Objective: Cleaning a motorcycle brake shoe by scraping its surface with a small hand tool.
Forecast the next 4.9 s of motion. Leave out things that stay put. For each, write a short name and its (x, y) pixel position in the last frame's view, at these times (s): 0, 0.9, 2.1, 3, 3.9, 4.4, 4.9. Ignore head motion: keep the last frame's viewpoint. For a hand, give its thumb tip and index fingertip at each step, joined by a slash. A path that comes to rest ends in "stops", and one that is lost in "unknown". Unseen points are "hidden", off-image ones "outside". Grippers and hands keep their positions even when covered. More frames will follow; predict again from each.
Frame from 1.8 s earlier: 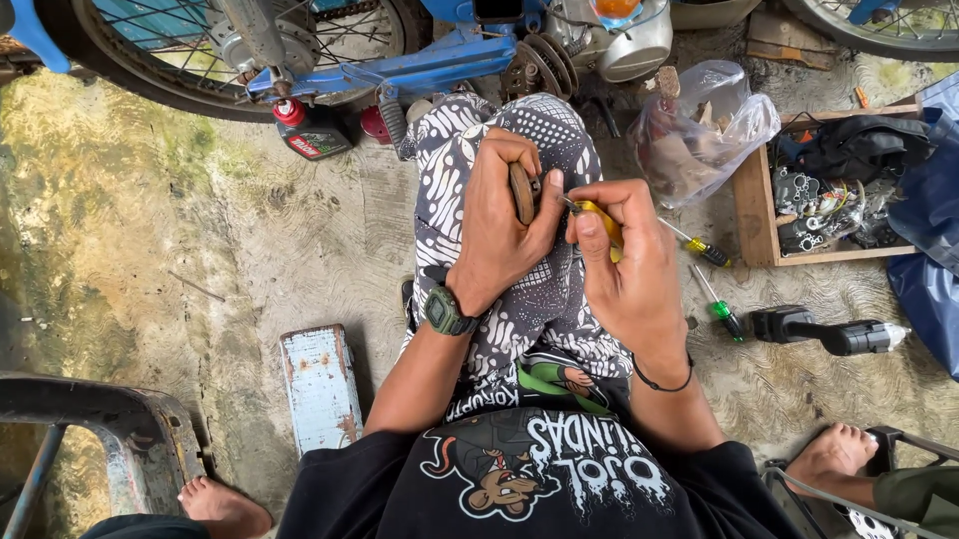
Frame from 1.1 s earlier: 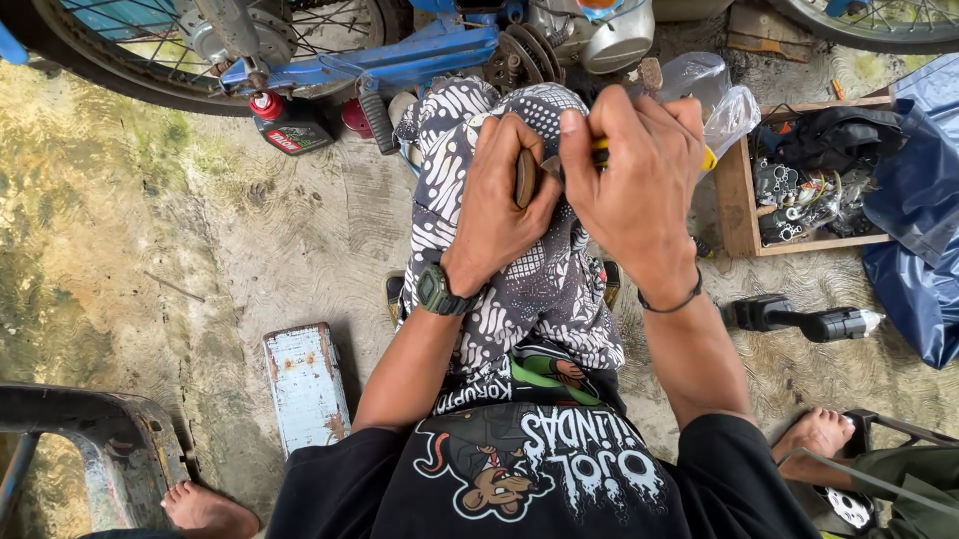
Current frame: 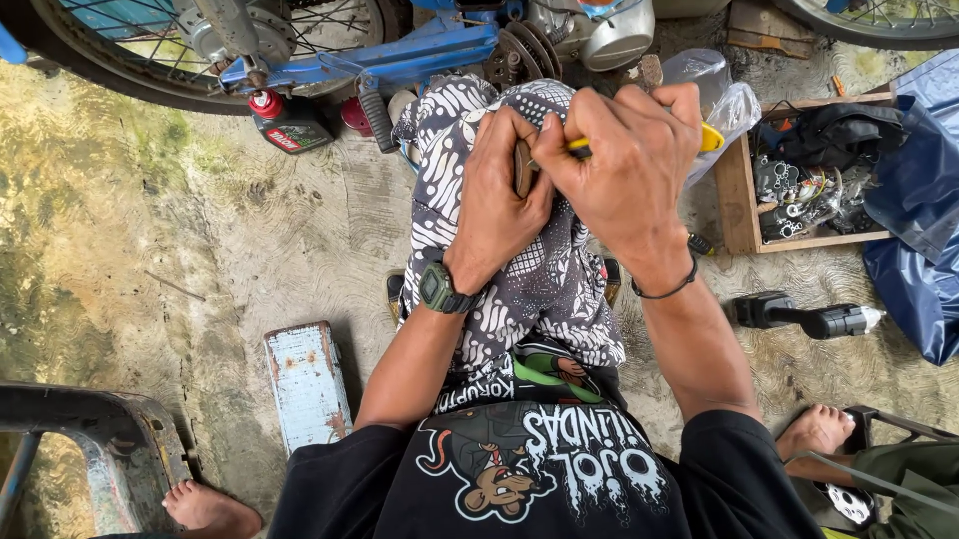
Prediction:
brown curved brake shoe: (523, 168) (522, 177) (519, 175) (522, 181) (516, 181) (523, 194) (525, 200)
yellow utility knife: (635, 142) (617, 202) (593, 211) (598, 206) (594, 207) (598, 210) (622, 220)
left hand: (555, 144)/(534, 156) (545, 187)/(535, 135) (538, 168)/(530, 160) (540, 175)/(533, 166) (535, 176)/(528, 167) (551, 186)/(533, 179) (544, 215)/(535, 171)
right hand: (559, 103)/(579, 149) (580, 206)/(577, 165) (533, 199)/(560, 199) (534, 190)/(565, 192) (532, 192)/(560, 193) (540, 196)/(566, 199) (574, 219)/(588, 203)

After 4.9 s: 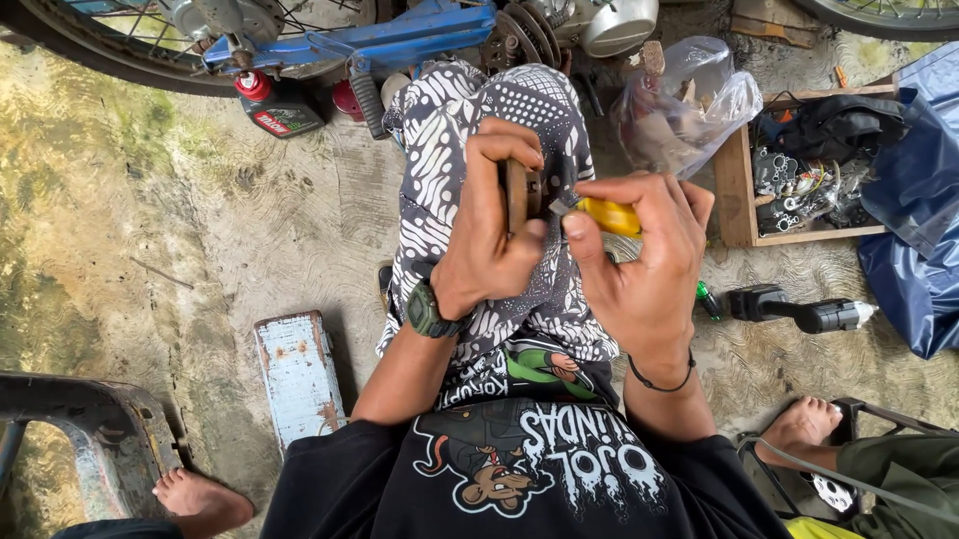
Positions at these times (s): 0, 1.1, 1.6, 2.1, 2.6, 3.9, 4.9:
yellow utility knife: (619, 219) (578, 226) (584, 231) (586, 231) (586, 234) (589, 230) (593, 230)
left hand: (537, 212)/(529, 165) (474, 132)/(511, 160) (493, 142)/(516, 168) (496, 145)/(514, 170) (499, 145)/(514, 168) stops
right hand: (568, 217)/(584, 199) (518, 214)/(551, 210) (521, 218)/(557, 215) (524, 216)/(559, 217) (524, 221)/(559, 222) (527, 214)/(560, 214) (532, 214)/(567, 215)

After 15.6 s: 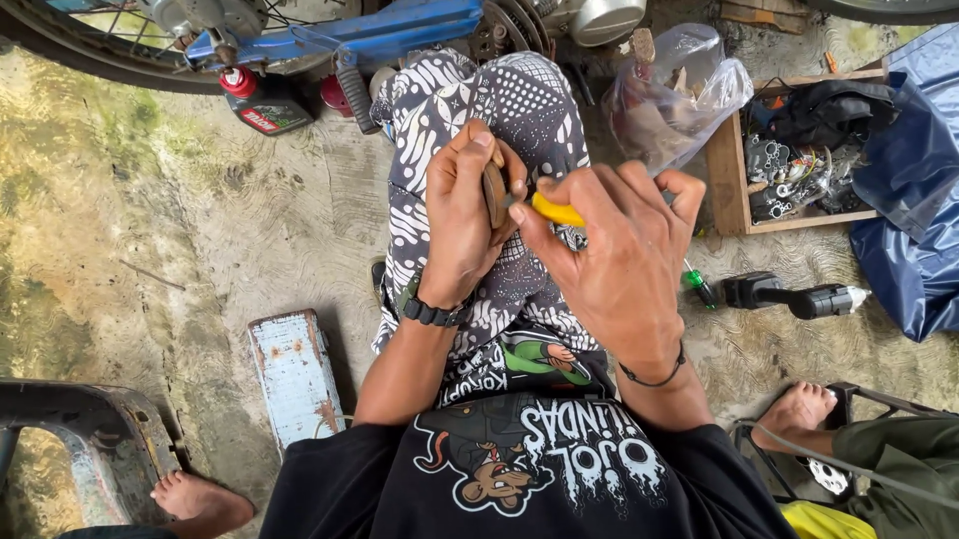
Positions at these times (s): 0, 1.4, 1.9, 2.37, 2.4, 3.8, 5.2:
brown curved brake shoe: (493, 195) (500, 196) (491, 190) (495, 194) (495, 195) (497, 199) (577, 163)
yellow utility knife: (577, 216) (573, 217) (569, 223) (570, 212) (570, 210) (579, 218) (674, 189)
left hand: (487, 135)/(500, 162) (490, 136)/(502, 165) (478, 130)/(493, 161) (482, 133)/(497, 164) (483, 134)/(498, 165) (485, 136)/(498, 169) (572, 89)/(570, 140)
right hand: (515, 202)/(552, 207) (512, 200)/(548, 206) (508, 210)/(542, 211) (506, 197)/(544, 203) (506, 193)/(545, 200) (512, 207)/(555, 216) (608, 181)/(643, 182)

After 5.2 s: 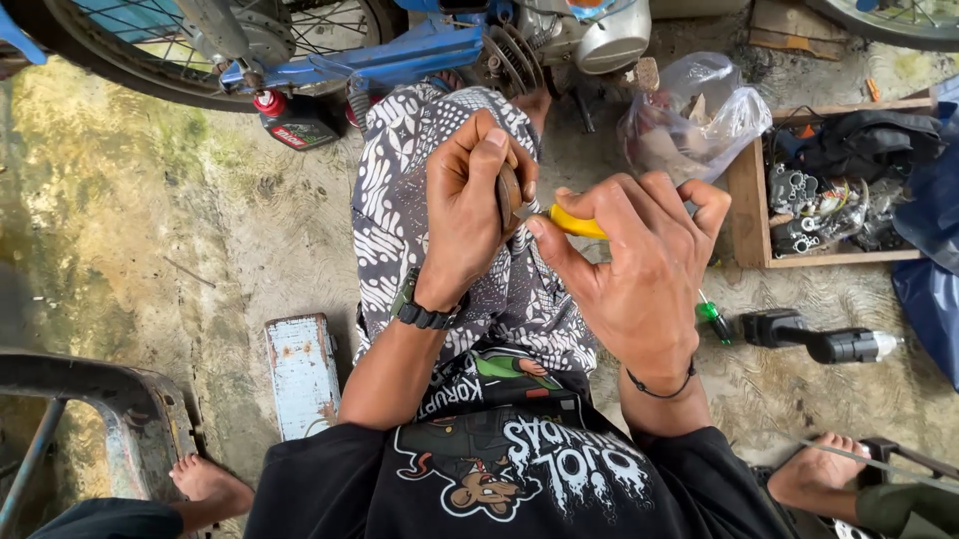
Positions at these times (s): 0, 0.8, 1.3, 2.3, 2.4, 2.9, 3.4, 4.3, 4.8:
brown curved brake shoe: (508, 198) (573, 171) (540, 175) (499, 164) (506, 158) (533, 152) (518, 181) (514, 157) (518, 158)
yellow utility knife: (595, 228) (661, 203) (628, 200) (584, 190) (583, 192) (597, 175) (591, 172) (609, 130) (622, 142)
left hand: (500, 130)/(502, 176) (567, 104)/(573, 148) (531, 109)/(540, 149) (465, 105)/(489, 142) (461, 119)/(485, 133) (520, 165)/(541, 110) (527, 187)/(556, 121) (532, 129)/(543, 115) (536, 132)/(545, 120)
right hand: (528, 217)/(570, 219) (603, 191)/(633, 196) (564, 187)/(604, 193) (539, 193)/(555, 179) (549, 198)/(547, 176) (546, 162)/(553, 138) (533, 168)/(526, 150) (564, 119)/(577, 120) (554, 123)/(584, 132)

